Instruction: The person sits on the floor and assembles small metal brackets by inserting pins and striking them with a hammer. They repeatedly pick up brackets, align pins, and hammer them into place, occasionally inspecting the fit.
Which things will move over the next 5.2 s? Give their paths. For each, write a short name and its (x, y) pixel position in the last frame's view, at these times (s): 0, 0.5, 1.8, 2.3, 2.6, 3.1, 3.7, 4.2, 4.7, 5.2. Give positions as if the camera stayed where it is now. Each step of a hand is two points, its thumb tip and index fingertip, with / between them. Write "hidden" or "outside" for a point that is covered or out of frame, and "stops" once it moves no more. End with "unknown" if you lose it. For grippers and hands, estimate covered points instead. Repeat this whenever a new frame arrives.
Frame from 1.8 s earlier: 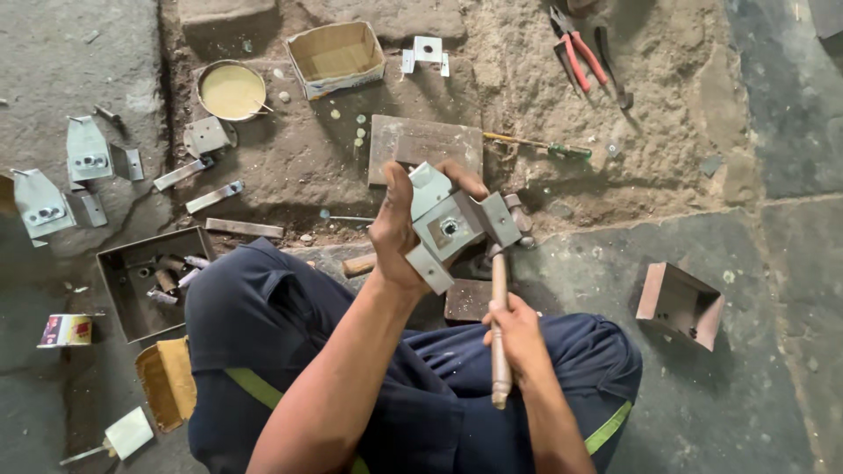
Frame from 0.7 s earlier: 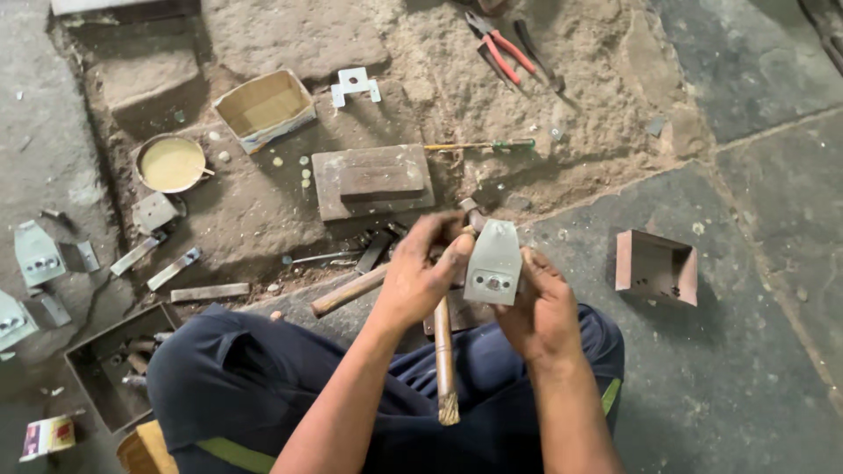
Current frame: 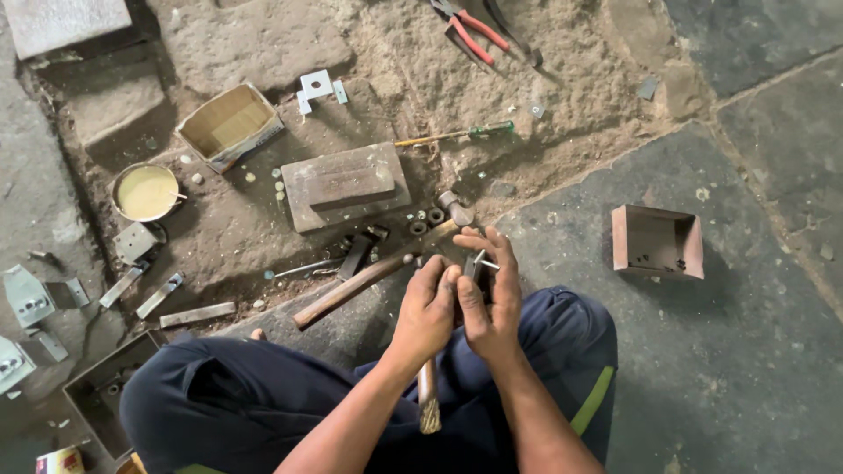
silver metal bracket assembly with pin: (472, 270) (471, 268) (464, 285) (451, 262) (410, 237) (376, 213) (379, 205) (377, 216) (443, 274) (472, 271)
ball-peen hammer with frayed wooden handle: (425, 353) (425, 353) (425, 353) (425, 353) (425, 353) (498, 322) (541, 325) (467, 322) (408, 370) (408, 370)
left hand: (457, 267)/(453, 282) (466, 278)/(462, 282) (462, 267)/(467, 282) (444, 257)/(446, 264) (394, 246)/(400, 231) (365, 225)/(374, 225) (370, 223)/(364, 210) (346, 233)/(370, 208) (426, 249)/(442, 251) (480, 297)/(470, 296)
right hand: (462, 276)/(490, 230) (490, 250)/(465, 245) (479, 253)/(467, 248) (478, 260)/(469, 240) (436, 293)/(424, 287) (494, 354)/(480, 327) (505, 345)/(499, 332) (459, 306)/(453, 310) (425, 287)/(447, 242) (509, 235)/(478, 235)

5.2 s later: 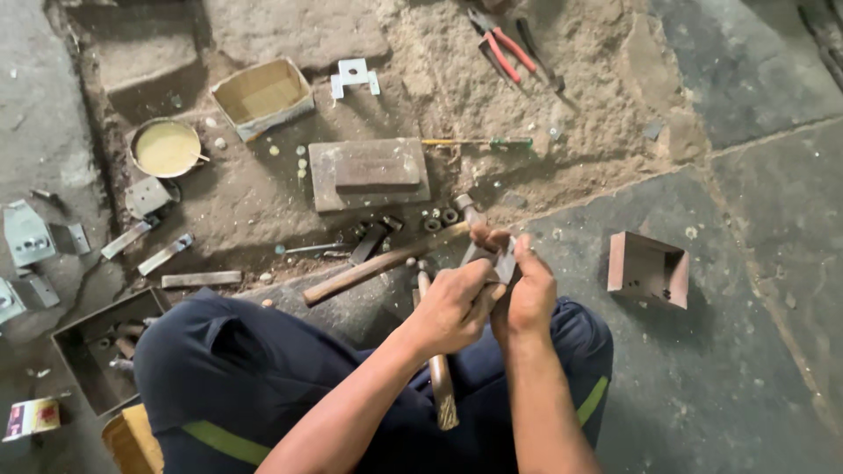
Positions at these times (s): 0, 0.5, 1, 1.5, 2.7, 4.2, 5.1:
silver metal bracket assembly with pin: (490, 265) (502, 262) (504, 268) (482, 278) (485, 279) (460, 286) (475, 287)
left hand: (499, 289)/(489, 286) (505, 301)/(497, 294) (506, 300)/(493, 297) (486, 271)/(490, 277) (482, 302)/(474, 298) (459, 284)/(467, 270) (477, 311)/(471, 306)
right hand: (527, 236)/(497, 232) (544, 253)/(514, 240) (544, 246)/(521, 237) (488, 287)/(478, 266) (513, 252)/(491, 253) (462, 288)/(455, 280) (504, 254)/(479, 257)

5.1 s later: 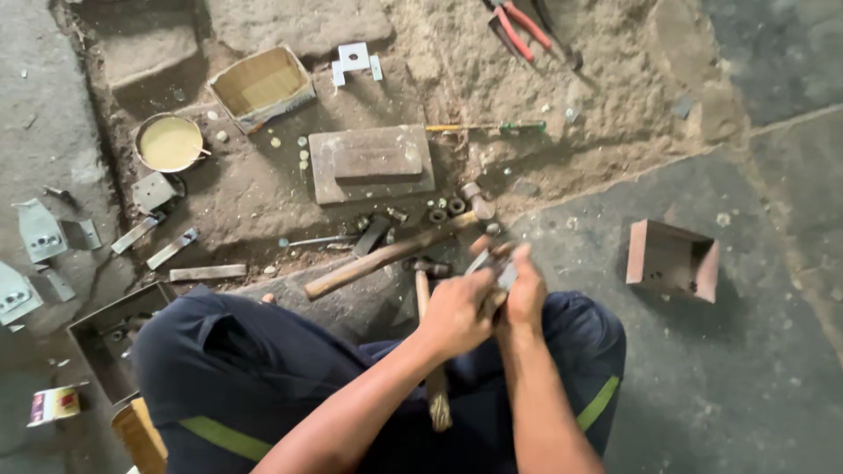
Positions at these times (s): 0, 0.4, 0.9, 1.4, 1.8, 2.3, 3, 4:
silver metal bracket assembly with pin: (493, 273) (494, 274) (523, 270) (526, 276) (523, 270) (530, 270) (514, 270) (528, 271)
left hand: (494, 298)/(488, 293) (496, 273)/(475, 265) (510, 299)/(498, 295) (517, 325)/(505, 287) (518, 304)/(510, 296) (501, 321)/(502, 291) (501, 269)/(492, 260) (506, 323)/(504, 282)
right hand: (526, 239)/(499, 241) (527, 243)/(497, 239) (560, 242)/(513, 234) (551, 237)/(521, 242) (560, 238)/(535, 239) (555, 238)/(516, 234) (546, 231)/(521, 230) (554, 233)/(521, 237)

